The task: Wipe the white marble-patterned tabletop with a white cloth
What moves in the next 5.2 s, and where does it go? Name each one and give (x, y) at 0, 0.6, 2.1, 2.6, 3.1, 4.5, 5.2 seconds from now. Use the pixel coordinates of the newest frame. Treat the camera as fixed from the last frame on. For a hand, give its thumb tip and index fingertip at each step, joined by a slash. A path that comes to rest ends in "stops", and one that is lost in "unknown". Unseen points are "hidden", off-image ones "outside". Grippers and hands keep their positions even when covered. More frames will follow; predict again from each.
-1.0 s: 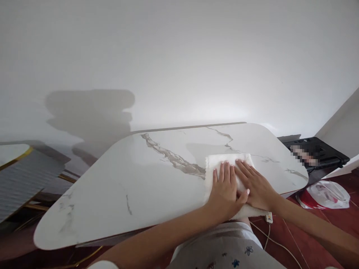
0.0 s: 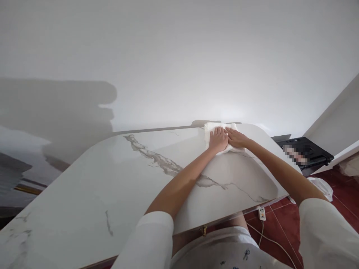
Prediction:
folded white cloth: (221, 137) (217, 128) (237, 162) (254, 187) (248, 158) (238, 130) (249, 152)
left hand: (226, 135)/(223, 128) (223, 125)/(219, 121) (246, 162)/(238, 150) (258, 187)/(250, 167) (253, 158)/(248, 147) (243, 128)/(240, 123) (253, 153)/(250, 142)
right hand: (225, 138)/(222, 130) (222, 127)/(219, 122) (243, 163)/(238, 150) (258, 184)/(250, 168) (253, 158)/(247, 146) (242, 129)/(241, 123) (253, 154)/(250, 141)

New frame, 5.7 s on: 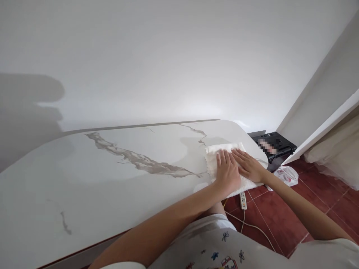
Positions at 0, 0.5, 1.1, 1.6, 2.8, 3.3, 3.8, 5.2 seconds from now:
folded white cloth: (231, 167) (238, 158) (221, 132) (214, 125) (234, 137) (246, 154) (228, 177) (19, 253)
left hand: (235, 170)/(230, 153) (243, 156)/(237, 144) (225, 129)/(221, 124) (219, 122)/(216, 119) (242, 137)/(237, 130) (254, 154)/(247, 142) (230, 179)/(230, 163) (34, 229)/(53, 195)
right hand: (235, 168)/(229, 153) (243, 156)/(236, 145) (226, 128)/(221, 125) (219, 121)/(215, 119) (240, 133)/(236, 129) (251, 147)/(246, 141) (226, 225)/(215, 185) (43, 224)/(54, 196)

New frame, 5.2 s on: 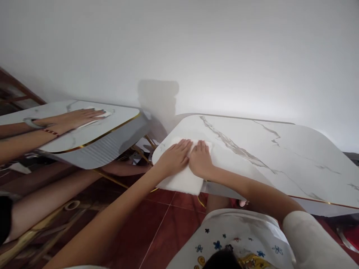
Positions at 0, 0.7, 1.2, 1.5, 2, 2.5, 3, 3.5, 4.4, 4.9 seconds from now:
folded white cloth: (184, 164) (182, 134) (189, 124) (192, 120) (202, 121) (188, 139) (179, 154) (203, 143) (212, 121) (217, 124)
left hand: (188, 156)/(193, 144) (180, 128)/(185, 122) (188, 117)/(192, 114) (191, 115)/(195, 112) (201, 116)/(204, 112) (188, 134)/(195, 126) (180, 149)/(188, 138) (201, 138)/(208, 130) (212, 116)/(215, 113) (218, 120)/(222, 116)
right hand: (192, 155)/(194, 144) (182, 128)/(187, 121) (190, 117)/(194, 114) (193, 115)/(197, 111) (203, 116)/(207, 112) (189, 133)/(195, 125) (181, 148)/(188, 138) (205, 138)/(208, 129) (214, 116)/(215, 112) (220, 120)/(221, 115)

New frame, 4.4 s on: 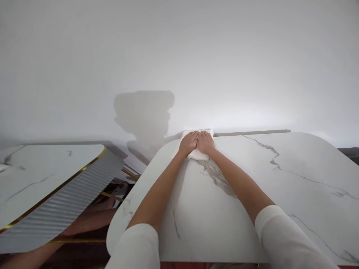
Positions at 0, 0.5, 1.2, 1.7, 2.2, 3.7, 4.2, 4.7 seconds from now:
folded white cloth: (197, 143) (204, 147) (200, 190) (206, 224) (216, 168) (224, 148) (224, 190) (240, 224)
left hand: (197, 138)/(200, 133) (204, 142)/(208, 135) (198, 182)/(203, 167) (206, 208)/(209, 186) (215, 160)/(216, 150) (224, 143)/(225, 135) (225, 183)/(227, 167) (237, 209)/(239, 184)
right hand: (198, 139)/(200, 132) (206, 143)/(207, 135) (202, 183)/(202, 168) (212, 211)/(207, 189) (219, 162)/(216, 151) (227, 145)/(226, 136) (230, 184)/(227, 168) (243, 213)/(236, 189)

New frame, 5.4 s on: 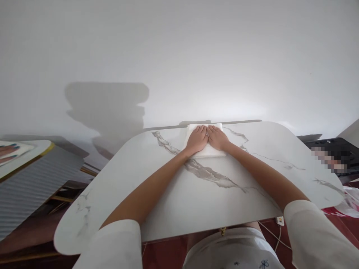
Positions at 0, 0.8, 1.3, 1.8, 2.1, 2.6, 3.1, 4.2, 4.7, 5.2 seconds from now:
folded white cloth: (206, 140) (213, 132) (214, 142) (214, 176) (216, 193) (233, 168) (224, 134) (234, 133) (240, 158) (247, 190)
left hand: (206, 134)/(208, 127) (213, 126)/(214, 122) (214, 138)/(214, 130) (215, 171)/(215, 156) (218, 187)/(217, 167) (235, 163)/(232, 149) (226, 130)/(225, 124) (237, 131)/(233, 123) (243, 154)/(241, 142) (250, 184)/(245, 165)
right hand: (208, 136)/(207, 128) (216, 127)/(213, 122) (216, 139)/(214, 130) (219, 172)/(216, 158) (223, 186)/(217, 168) (237, 164)/(231, 151) (228, 131)/(224, 124) (239, 131)/(234, 124) (245, 153)/(238, 142) (253, 182)/(244, 165)

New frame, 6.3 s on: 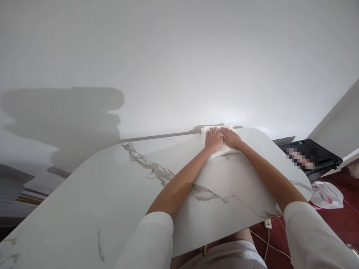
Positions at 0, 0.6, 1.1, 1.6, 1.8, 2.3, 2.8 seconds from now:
folded white cloth: (219, 140) (225, 136) (229, 139) (236, 158) (237, 166) (245, 193) (249, 168)
left hand: (220, 135)/(220, 129) (229, 130)/(225, 125) (232, 135)/(229, 128) (239, 154)/(235, 143) (240, 163)/(236, 150) (252, 189)/(244, 168) (255, 164)/(247, 151)
right hand: (222, 135)/(218, 130) (229, 130)/(224, 126) (234, 135)/(229, 129) (240, 152)/(234, 143) (242, 161)/(235, 150) (253, 185)/(242, 169) (255, 162)/(247, 151)

